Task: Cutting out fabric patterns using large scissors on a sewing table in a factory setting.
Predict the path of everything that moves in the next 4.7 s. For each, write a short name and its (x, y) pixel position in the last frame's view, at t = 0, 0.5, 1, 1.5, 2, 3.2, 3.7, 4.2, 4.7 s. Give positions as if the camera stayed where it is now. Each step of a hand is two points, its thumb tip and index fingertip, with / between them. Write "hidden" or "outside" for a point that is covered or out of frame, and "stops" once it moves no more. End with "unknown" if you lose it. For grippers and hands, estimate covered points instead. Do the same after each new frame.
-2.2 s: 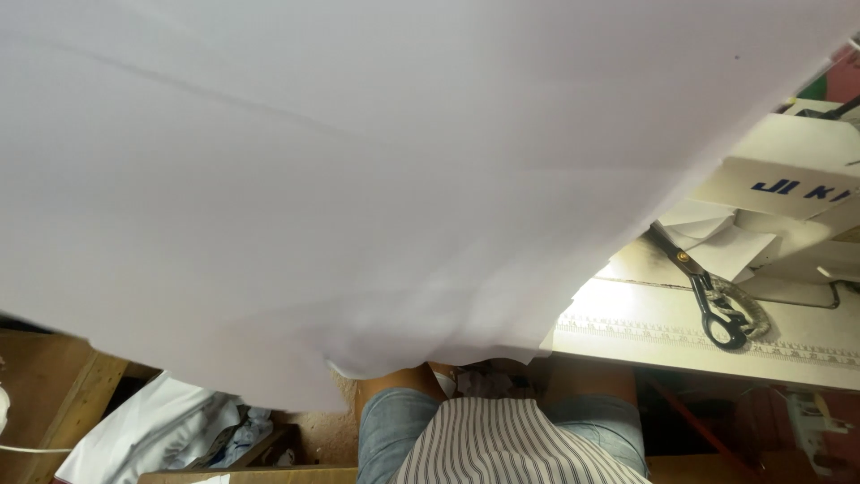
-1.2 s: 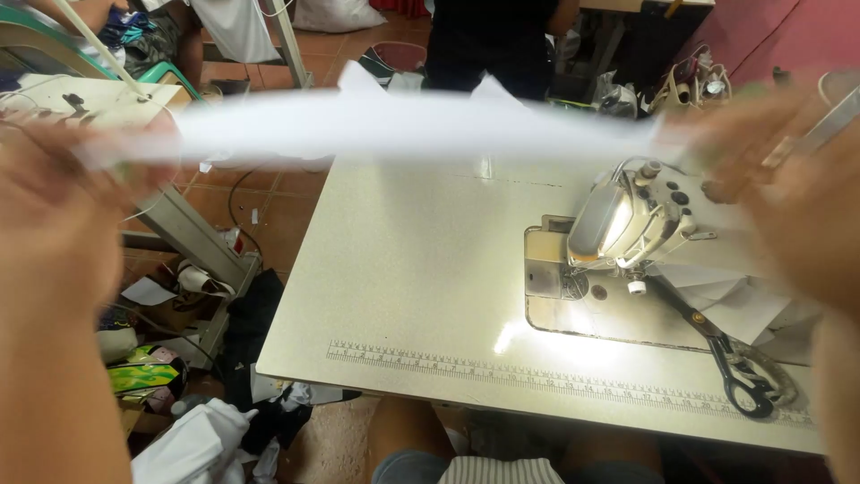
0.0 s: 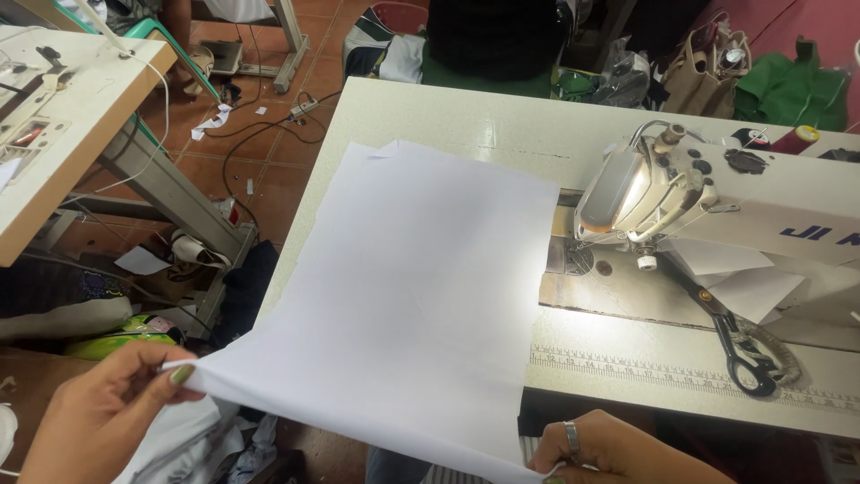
large white fabric sheet: (403, 309) (407, 299) (392, 280) (428, 310) (424, 305) (466, 267) (511, 242) (466, 275) (506, 459)
left hand: (178, 373)/(189, 369) (189, 316)/(202, 316) (362, 228)/(354, 210) (412, 217)/(413, 213) (413, 207)/(407, 180) (330, 354)/(316, 351) (153, 304)/(144, 290) (3, 231)/outside (257, 291)/(233, 258)

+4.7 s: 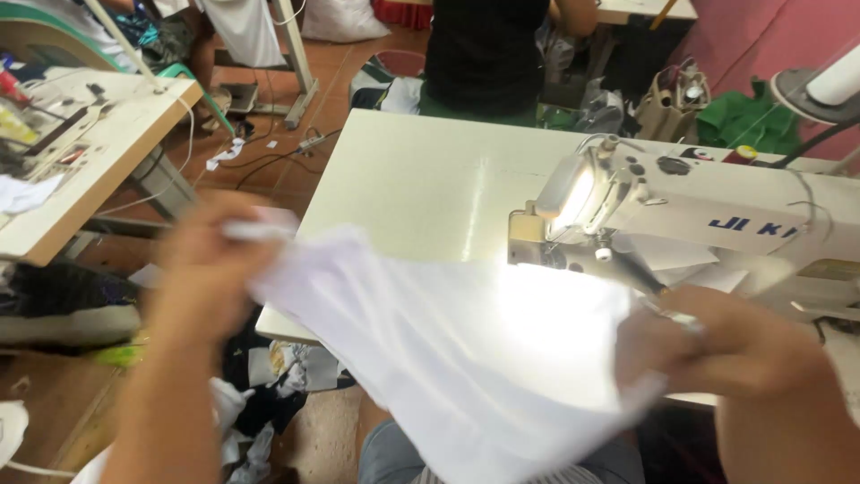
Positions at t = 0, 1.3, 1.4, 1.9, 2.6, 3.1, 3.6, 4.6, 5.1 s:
large white fabric sheet: (464, 356) (520, 271) (509, 276) (500, 265) (455, 245) (440, 237) (449, 254) (432, 266) (439, 274)
left hand: (277, 251)/(261, 224) (377, 296)/(347, 299) (370, 299)/(351, 308) (306, 253)/(326, 249) (285, 228)/(277, 193) (273, 173)/(282, 140) (231, 207)/(272, 192) (263, 214)/(289, 208) (270, 236)/(289, 224)
right hand: (651, 375)/(636, 389) (714, 158)/(717, 146) (707, 157)/(710, 141) (701, 146)/(714, 125) (667, 133)/(675, 126) (614, 143)/(623, 134) (642, 164)/(643, 153) (635, 179)/(635, 171) (649, 177)/(645, 166)

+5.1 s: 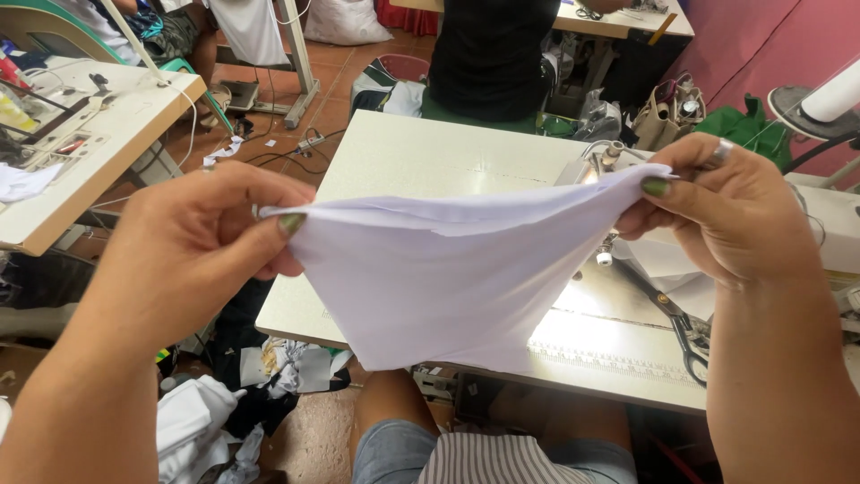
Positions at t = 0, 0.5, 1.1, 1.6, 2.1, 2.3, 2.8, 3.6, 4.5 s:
large white fabric sheet: (450, 276) (424, 291) (405, 272) (396, 287) (407, 271) (403, 265) (403, 265) (408, 283) (406, 271)
left hand: (283, 234)/(303, 222) (271, 255)/(295, 250) (324, 233)/(293, 204) (400, 281)/(361, 256) (383, 219)/(364, 199) (371, 216)/(351, 199) (294, 312)/(280, 314) (401, 257)/(388, 232) (292, 281)/(264, 251)
right hand: (658, 185)/(654, 174) (657, 208)/(644, 199) (440, 210)/(442, 174) (489, 276)/(492, 248) (458, 250)/(455, 218) (446, 278)/(446, 252) (482, 323)/(478, 323) (425, 319)/(430, 282) (442, 329)/(443, 279)

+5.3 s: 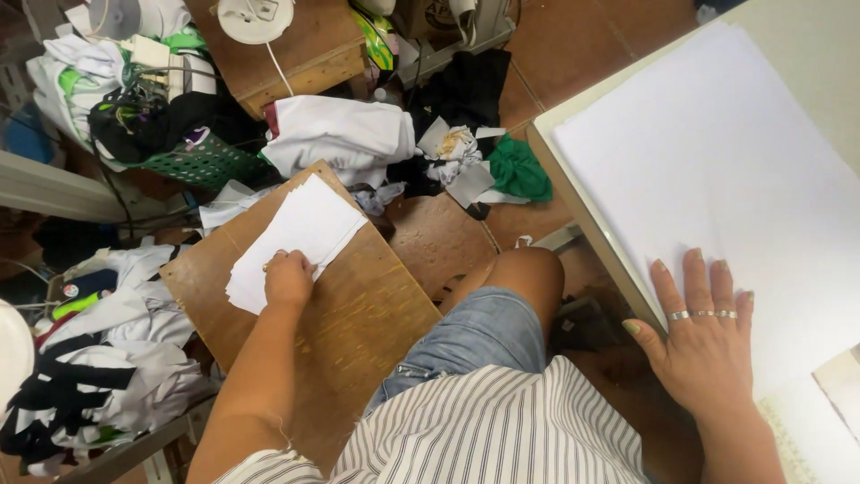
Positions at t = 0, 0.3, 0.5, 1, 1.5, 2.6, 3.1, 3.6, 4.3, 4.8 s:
small white pattern piece: (298, 239) (298, 238) (302, 243) (357, 263) (711, 427) (759, 257) (759, 264) (741, 269) (779, 270) (791, 271)
left hand: (310, 264)/(305, 270) (310, 262)/(306, 266) (302, 259)/(305, 265) (351, 241)/(356, 247) (630, 381)/(637, 368) (627, 208)/(642, 214) (659, 163)/(661, 156) (693, 149)/(694, 151) (653, 196)/(633, 180) (673, 206)/(673, 199)
right hand: (632, 324)/(659, 263) (632, 322)/(658, 262) (632, 322)/(659, 262) (629, 324)/(661, 265) (705, 422)/(688, 411) (740, 348)/(731, 346) (756, 348)/(749, 344) (808, 319)/(806, 311) (735, 369)/(741, 369) (731, 369)/(728, 372)

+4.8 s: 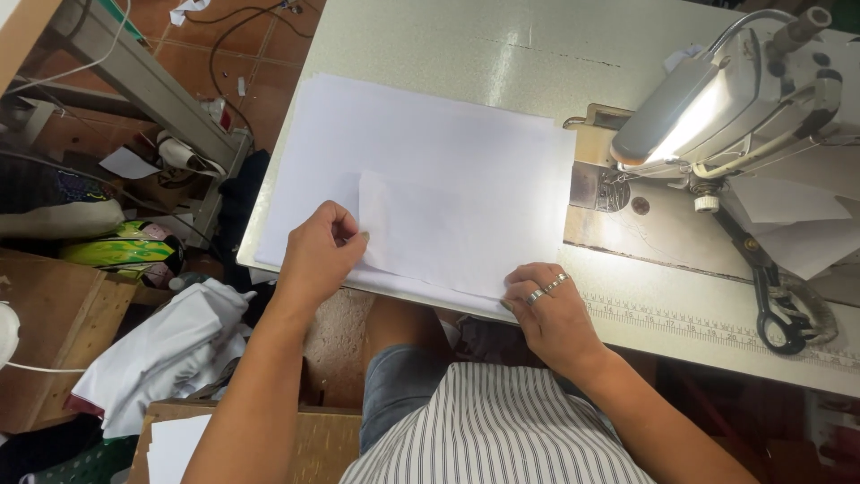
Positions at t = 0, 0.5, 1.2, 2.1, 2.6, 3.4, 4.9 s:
small white pattern piece: (441, 239) (437, 241) (457, 233) (457, 233) (457, 233) (467, 224) (397, 214)
large black-handled scissors: (762, 266) (762, 266) (759, 266) (799, 296) (794, 398) (650, 414) (770, 302)
left hand: (359, 247)/(358, 240) (353, 259)/(344, 240) (488, 245)/(486, 186) (512, 245)/(499, 178) (513, 248)/(500, 179) (430, 235)/(381, 175) (368, 154)/(366, 124)
right hand: (511, 298)/(513, 302) (511, 301)/(514, 304) (764, 331)/(772, 306) (838, 372)/(841, 307) outside/(836, 419) outside/(651, 415) (487, 258)/(490, 246)

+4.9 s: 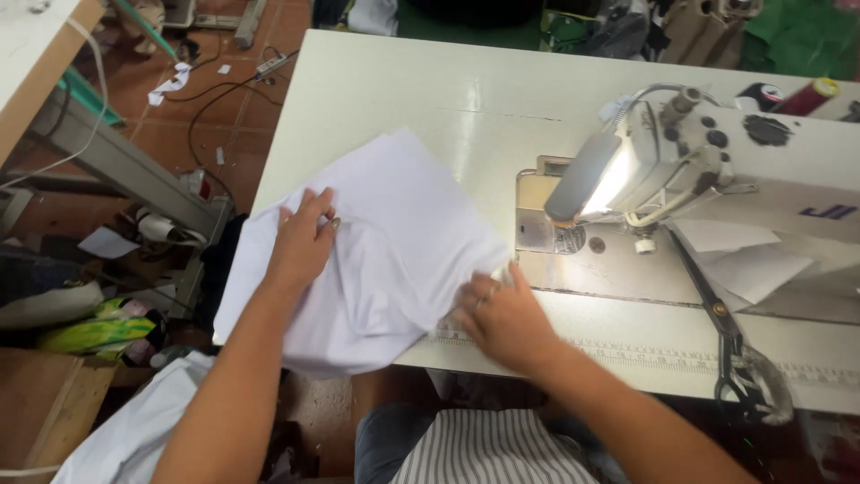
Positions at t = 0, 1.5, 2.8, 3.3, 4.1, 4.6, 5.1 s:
large white fabric sheet: (370, 249) (397, 242) stops
small white pattern piece: (365, 282) (469, 396) (422, 321) (421, 319) (412, 314) stops
left hand: (335, 225)/(332, 197) (439, 346)/(448, 338) (347, 360)/(359, 355) (348, 290)/(346, 281) (332, 288)/(334, 284) (405, 309)/(377, 263) (455, 301)/(429, 242)
right hand: (457, 313)/(460, 300) (495, 383)/(463, 345) (501, 340)/(491, 337) (497, 268)/(493, 260) (487, 262)/(488, 258) (440, 313)/(452, 262) (667, 318)/(677, 287)

